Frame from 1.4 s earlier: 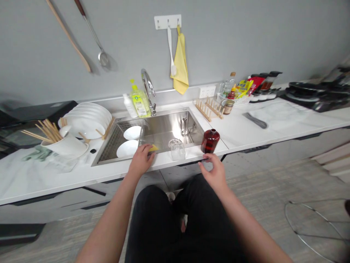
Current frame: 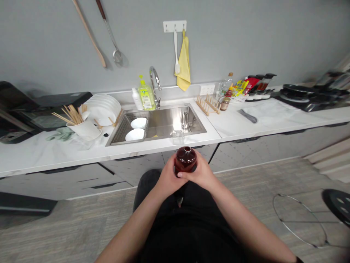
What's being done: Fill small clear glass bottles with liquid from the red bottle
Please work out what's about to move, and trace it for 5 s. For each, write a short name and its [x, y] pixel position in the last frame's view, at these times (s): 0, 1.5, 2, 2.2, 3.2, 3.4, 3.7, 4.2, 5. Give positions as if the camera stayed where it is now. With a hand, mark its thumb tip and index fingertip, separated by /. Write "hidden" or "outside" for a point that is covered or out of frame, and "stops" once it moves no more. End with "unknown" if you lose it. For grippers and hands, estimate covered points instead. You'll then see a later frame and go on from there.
dark red bottle: [185, 161] [156, 113] stops
small clear square bottle: [178, 138] [172, 114] [170, 116] stops
left hand: [191, 174]/[183, 154] [161, 121]/[157, 112] [162, 119]/[159, 113] [161, 119]/[157, 112] [158, 119]/[156, 109] stops
right hand: [177, 174]/[182, 152] [173, 117]/[170, 110] [169, 117]/[170, 110] [169, 116]/[170, 110] [168, 118]/[168, 110] [168, 118]/[167, 110] [168, 118]/[168, 110] [167, 119]/[167, 112] [167, 120]/[167, 114]

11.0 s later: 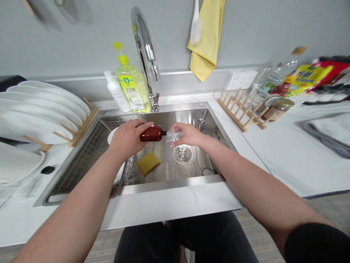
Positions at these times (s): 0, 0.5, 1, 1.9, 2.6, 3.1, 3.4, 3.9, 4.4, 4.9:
dark red bottle: [151, 133] [152, 134] [152, 133] [152, 133] [152, 134] [152, 134] [151, 133] [150, 130] [138, 121] [118, 135]
small clear square bottle: [174, 135] [174, 136] [173, 136] [173, 136] [173, 136] [173, 137] [173, 135] [173, 133] [174, 125] [177, 122]
left hand: [146, 137]/[152, 124] [146, 137]/[152, 124] [146, 137]/[152, 124] [147, 137]/[152, 124] [148, 139]/[152, 124] [149, 139]/[152, 124] [149, 140]/[151, 123] [152, 141]/[150, 121] [149, 133]/[137, 114] [134, 161]/[123, 123]
right hand: [172, 145]/[170, 130] [173, 146]/[171, 131] [173, 146]/[170, 130] [173, 146]/[170, 131] [173, 146]/[170, 131] [172, 146]/[170, 132] [171, 145]/[170, 130] [170, 141]/[171, 125] [173, 134]/[175, 118] [175, 133]/[177, 113]

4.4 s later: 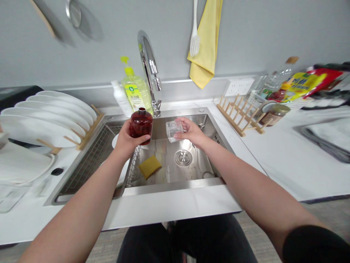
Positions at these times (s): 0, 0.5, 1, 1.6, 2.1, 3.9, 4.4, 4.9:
dark red bottle: [141, 126] [124, 139] [137, 202] [146, 223] [149, 230] [155, 249] stops
small clear square bottle: [174, 130] [177, 127] [176, 132] [203, 138] [295, 246] outside outside outside
white pump cap with tube: [43, 188] [43, 188] [43, 188] [43, 188] hidden [30, 189] outside outside
left hand: [151, 137]/[140, 119] [138, 162]/[128, 128] [147, 220]/[138, 174] [160, 241]/[155, 186] [164, 242]/[158, 183] [28, 211]/[14, 209] outside unknown
right hand: [173, 138]/[175, 123] [175, 137]/[178, 118] [173, 143]/[176, 122] [199, 149]/[208, 122] outside/[297, 212] outside/[252, 251] outside outside

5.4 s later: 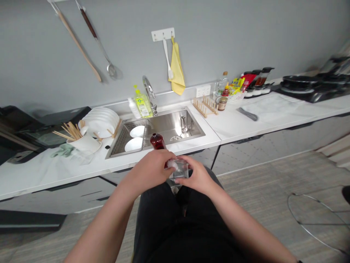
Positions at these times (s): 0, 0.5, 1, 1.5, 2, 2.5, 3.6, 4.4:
small clear square bottle: [180, 170] [183, 171] [183, 173] [181, 174] [180, 176] [181, 178] [221, 132] [215, 117]
white pump cap with tube: [171, 164] [175, 166] [175, 169] [175, 172] [174, 174] [176, 175] [224, 126] [218, 114]
left hand: [172, 166]/[177, 164] [175, 167]/[183, 165] [175, 177]/[188, 158] [177, 178]/[179, 169] [172, 175]/[178, 166] [174, 180]/[178, 176] [138, 147]/[136, 144] [139, 146]/[136, 143]
right hand: [175, 181]/[176, 158] [175, 180]/[179, 158] [177, 184]/[177, 162] [177, 186]/[175, 164] [174, 187]/[174, 166] [176, 192]/[175, 168] [217, 132]/[230, 126] [211, 120]/[221, 114]

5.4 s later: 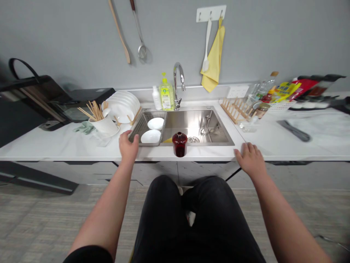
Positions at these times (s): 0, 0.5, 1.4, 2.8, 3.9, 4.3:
small clear square bottle: [102, 140] [126, 152] [193, 185] [202, 195] [199, 196] [197, 194]
white pump cap with tube: hidden hidden [194, 181] [204, 195] [197, 195] [185, 187]
right hand: [236, 151]/[244, 144] [236, 151]/[244, 144] [199, 209]/[198, 171] [202, 217]/[202, 187] [199, 221]/[197, 189] [197, 214]/[198, 186]

